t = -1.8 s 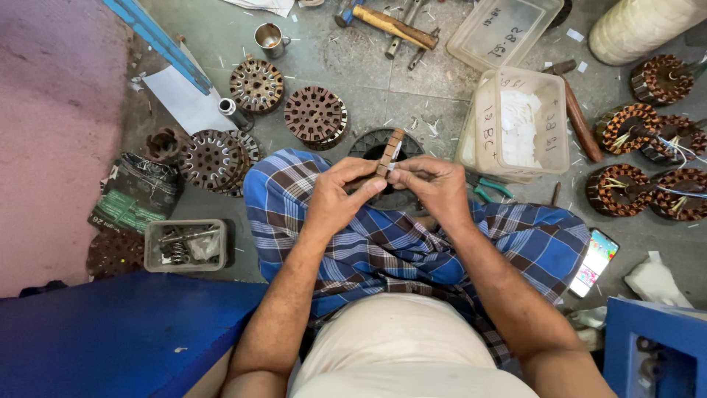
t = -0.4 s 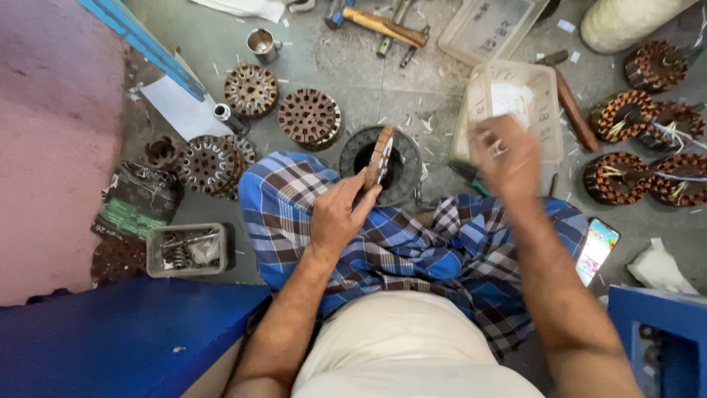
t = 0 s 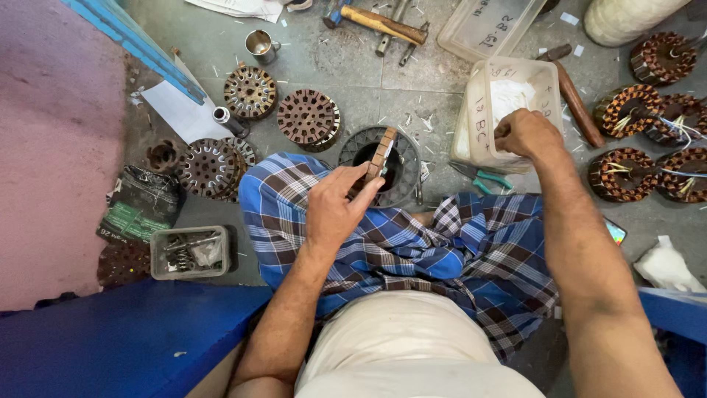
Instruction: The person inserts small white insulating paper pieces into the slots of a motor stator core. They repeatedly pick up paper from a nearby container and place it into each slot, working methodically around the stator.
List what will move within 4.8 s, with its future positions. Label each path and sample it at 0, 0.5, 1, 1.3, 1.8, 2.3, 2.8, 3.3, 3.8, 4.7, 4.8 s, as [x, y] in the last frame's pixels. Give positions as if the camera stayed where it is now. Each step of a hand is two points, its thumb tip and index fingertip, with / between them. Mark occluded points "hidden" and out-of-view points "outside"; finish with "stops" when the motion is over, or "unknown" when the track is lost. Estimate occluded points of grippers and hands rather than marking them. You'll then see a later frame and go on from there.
small white insulating paper piece: hidden [518, 119] [412, 199] [410, 211] [404, 224] [391, 189] [387, 182] [384, 174] stops
left hand: [380, 182]/[369, 166] [369, 182]/[362, 172] [403, 207]/[406, 201] [404, 217]/[404, 207] [401, 221]/[401, 217] [377, 194]/[374, 188] [375, 189]/[370, 169] stops
right hand: [500, 150]/[498, 136] [516, 122]/[517, 115] [427, 202]/[427, 185] [416, 214]/[418, 207] [408, 220]/[415, 216] [398, 197]/[396, 186] [389, 172]/[392, 165] [387, 178]/[389, 167] [386, 175]/[394, 160] [392, 169]/[392, 160] [398, 173]/[398, 162]

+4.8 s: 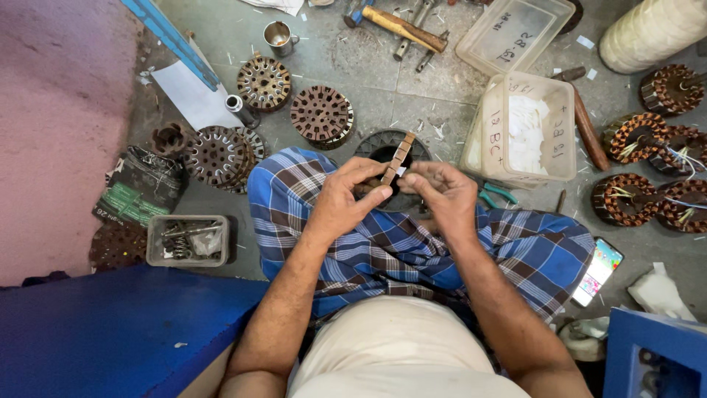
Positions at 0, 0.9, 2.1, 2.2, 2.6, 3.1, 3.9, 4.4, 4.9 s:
small white insulating paper piece: hidden hidden hidden hidden hidden hidden [420, 212] [404, 221] [397, 167]
left hand: [389, 192]/[388, 166] [388, 195]/[383, 170] [392, 188]/[379, 169] [390, 190]/[377, 170] [381, 188]/[373, 172] [377, 189]/[372, 171] [411, 220]/[413, 211] [402, 216]/[396, 217] [389, 189]/[383, 162]
right hand: [411, 175]/[412, 164] [400, 182]/[403, 174] [508, 163]/[512, 150] [509, 162]/[512, 154] [508, 150]/[510, 139] [523, 138]/[530, 129] [427, 216]/[429, 208] [412, 233]/[410, 214] [405, 174]/[408, 164]

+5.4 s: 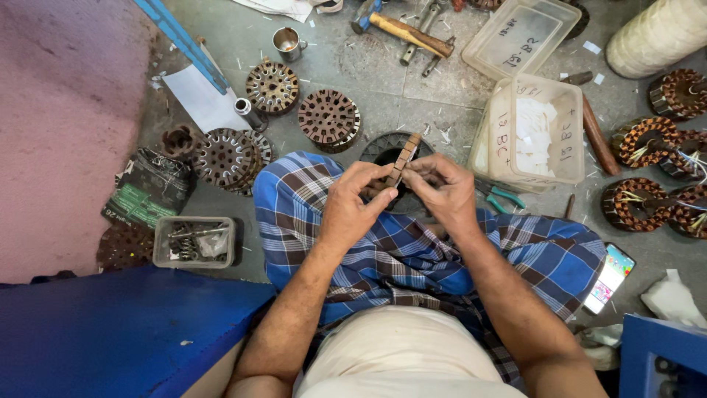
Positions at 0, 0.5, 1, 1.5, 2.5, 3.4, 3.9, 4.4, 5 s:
small white insulating paper piece: hidden hidden hidden hidden hidden hidden hidden [457, 205] [437, 229]
left hand: [395, 192]/[390, 166] [394, 186]/[391, 167] [394, 186]/[391, 169] [393, 190]/[389, 169] [400, 187]/[389, 167] [386, 190]/[377, 164] [425, 204]/[423, 193] [437, 210]/[443, 205] [433, 228]/[434, 224]
right hand: [408, 176]/[412, 167] [409, 176]/[409, 170] [409, 178]/[410, 172] [405, 186]/[404, 174] [516, 154]/[521, 142] [519, 136]/[529, 127] [551, 128]/[561, 119] [476, 213]/[475, 207] [442, 229]/[442, 224]

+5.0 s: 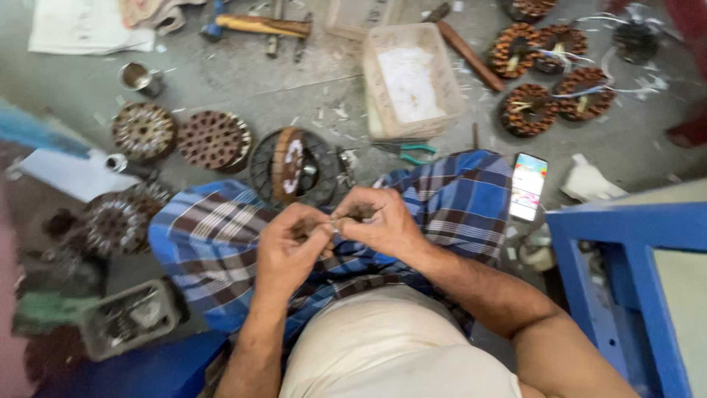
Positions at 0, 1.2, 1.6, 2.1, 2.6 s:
small white insulating paper piece: [334, 224] [276, 198] [296, 209] [305, 217] [303, 220]
left hand: [328, 226]/[327, 222] [277, 206]/[268, 190] [285, 214]/[286, 199] [299, 225]/[297, 216] [298, 224]/[294, 206]
right hand: [339, 222]/[339, 217] [299, 203]/[295, 196] [308, 215]/[306, 202] [310, 216]/[308, 202] [318, 228]/[312, 209]

